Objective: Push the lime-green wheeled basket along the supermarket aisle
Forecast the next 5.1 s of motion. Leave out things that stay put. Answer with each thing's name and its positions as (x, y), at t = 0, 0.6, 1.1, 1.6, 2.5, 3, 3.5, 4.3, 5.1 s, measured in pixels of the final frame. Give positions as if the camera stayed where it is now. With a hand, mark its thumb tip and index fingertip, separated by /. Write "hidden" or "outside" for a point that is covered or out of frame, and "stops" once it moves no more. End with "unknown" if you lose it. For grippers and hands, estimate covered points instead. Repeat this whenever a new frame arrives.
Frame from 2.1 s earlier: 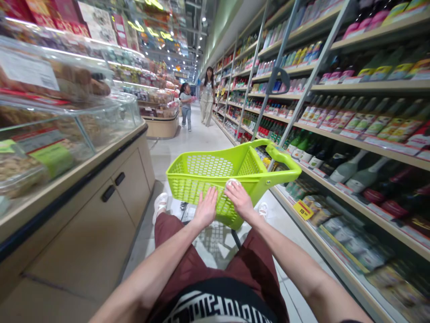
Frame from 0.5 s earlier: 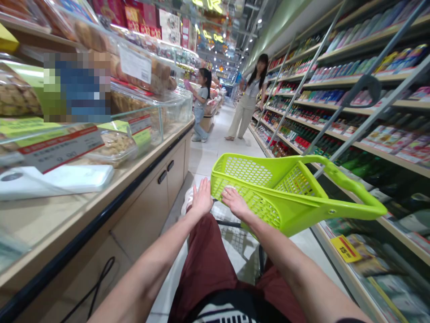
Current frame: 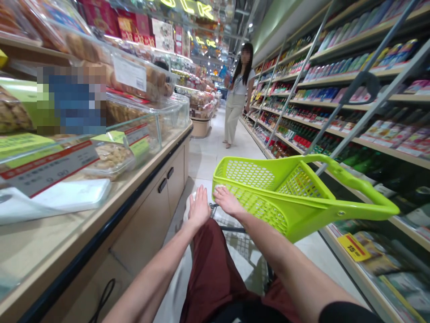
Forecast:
lime-green wheeled shopping basket: (279, 193) (281, 194) (281, 195) (280, 193) (280, 193) (282, 192) (288, 194) (287, 193) (285, 196)
crumpled white wipe: (219, 188) (236, 191) (247, 191) (259, 192) (273, 211) (287, 213) (323, 206) (320, 224) (297, 198)
left hand: (207, 206)/(206, 190) (222, 210)/(225, 193) (232, 211)/(235, 193) (240, 214)/(243, 196) (257, 222)/(264, 205) (272, 225)/(280, 209) (286, 226)/(295, 207) (299, 230)/(311, 214) (267, 215)/(275, 199)
right hand: (216, 202)/(215, 202) (233, 205)/(228, 202) (245, 205)/(239, 200) (256, 207)/(250, 201) (273, 222)/(265, 216) (283, 226)/(277, 218) (321, 222)/(310, 210) (320, 238)/(307, 226) (296, 216)/(286, 205)

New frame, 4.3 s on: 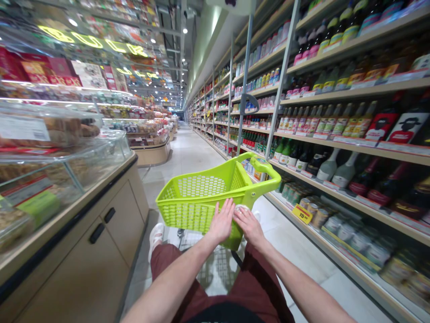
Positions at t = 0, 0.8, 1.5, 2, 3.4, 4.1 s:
crumpled white wipe: (241, 209) (220, 195) (202, 197) (189, 198) (228, 184) (229, 185)
left hand: (229, 221)/(235, 204) (204, 219)/(208, 202) (189, 222)/(192, 205) (178, 225)/(181, 207) (187, 215)/(189, 198) (195, 217)/(196, 199)
right hand: (242, 221)/(233, 215) (222, 210)/(213, 205) (202, 212)/(195, 207) (190, 213)/(183, 210) (228, 194)/(221, 191) (229, 197)/(221, 193)

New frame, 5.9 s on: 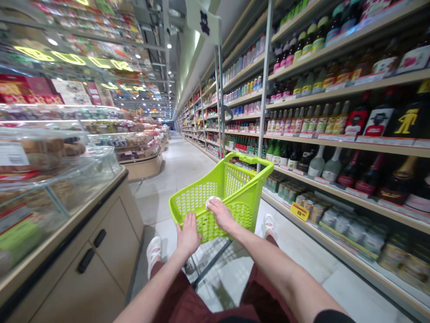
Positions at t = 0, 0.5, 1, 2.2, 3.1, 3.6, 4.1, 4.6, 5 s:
crumpled white wipe: (212, 202) (217, 199) (214, 203) (216, 206) (222, 212) (222, 212) (216, 213) (228, 210) (213, 212)
left hand: (197, 233)/(194, 214) (199, 237)/(194, 217) (192, 239)/(190, 219) (198, 241)/(199, 218) (201, 235)/(201, 215) (205, 235)/(205, 215) stops
right hand: (211, 209)/(206, 209) (219, 209)/(211, 205) (219, 212)/(211, 203) (220, 211)/(212, 207) (229, 219)/(219, 215) (227, 217)/(219, 214) (223, 219)/(214, 214) (232, 217)/(223, 211) (217, 218)/(210, 214)

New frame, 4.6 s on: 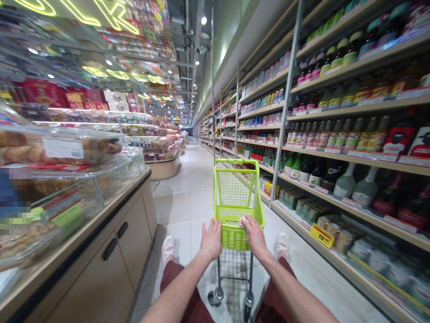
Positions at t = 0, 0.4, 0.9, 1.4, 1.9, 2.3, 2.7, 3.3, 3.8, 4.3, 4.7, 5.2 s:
crumpled white wipe: (243, 221) (228, 221) (224, 221) (235, 213) (228, 227) (219, 239) (215, 254) (214, 233) (231, 224) (240, 224) (241, 241) (252, 244)
left hand: (219, 242)/(220, 222) (218, 242)/(220, 222) (216, 240)/(215, 220) (228, 231)/(227, 220) (226, 230)/(225, 226) (220, 239)/(220, 235) (214, 239)/(217, 244) (213, 254)/(211, 242) (215, 254)/(216, 233) (225, 259)/(228, 237) (230, 261)/(234, 240) (239, 261)/(246, 242)
right hand: (248, 229)/(238, 222) (231, 228)/(225, 222) (227, 228)/(220, 223) (241, 217)/(237, 208) (234, 229)/(229, 222) (226, 243)/(217, 236) (216, 261)/(210, 243) (215, 244)/(212, 242) (228, 241)/(221, 237) (240, 241)/(233, 237) (242, 253)/(235, 247) (252, 258)/(245, 254)

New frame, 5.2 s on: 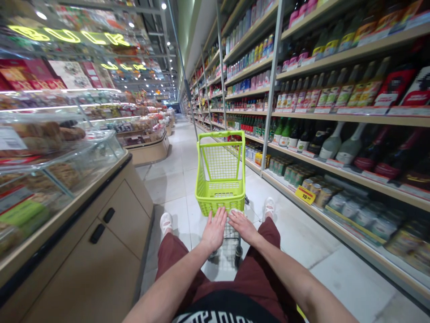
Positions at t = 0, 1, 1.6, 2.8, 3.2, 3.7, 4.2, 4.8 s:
lime-green wheeled shopping basket: (221, 177) (218, 178) (217, 181) (214, 185) (207, 185) (207, 185) (205, 184) (203, 187)
crumpled white wipe: (233, 213) (209, 209) (202, 207) (238, 197) (221, 210) (240, 204) (240, 207) (237, 201)
left hand: (220, 229)/(227, 212) (197, 228)/(199, 212) (192, 215)/(190, 198) (209, 223)/(212, 202) (207, 218)/(211, 198) (213, 208)/(220, 193) (207, 205)/(213, 188) (197, 202)/(200, 185)
right hand: (233, 224)/(227, 222) (208, 221)/(204, 219) (202, 219)/(195, 217) (241, 200)/(233, 193) (226, 210)/(215, 202) (243, 206)/(234, 198) (247, 209)/(239, 196) (243, 204)/(234, 192)

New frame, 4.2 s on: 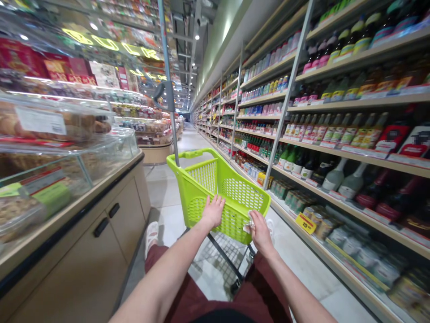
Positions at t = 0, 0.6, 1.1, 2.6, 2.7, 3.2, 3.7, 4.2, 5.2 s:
lime-green wheeled shopping basket: (218, 196) (216, 197) (215, 199) (212, 201) (213, 200) (211, 201) (209, 203) stops
crumpled white wipe: (250, 223) (247, 217) (249, 206) (244, 205) (243, 206) (257, 206) (249, 206) (230, 201) (232, 205)
left hand: (218, 216)/(225, 200) (209, 212)/(213, 195) (208, 211)/(212, 194) (211, 216)/(215, 198) (212, 216)/(215, 198) (209, 216)/(213, 198) (205, 215)/(210, 197) unknown
right hand: (256, 227)/(249, 213) (252, 221)/(246, 207) (255, 210)/(253, 198) (246, 203)/(243, 198) (244, 204)/(242, 198) (258, 210)/(252, 201) (252, 210)/(248, 200) (236, 210)/(232, 195) (235, 206)/(240, 191)

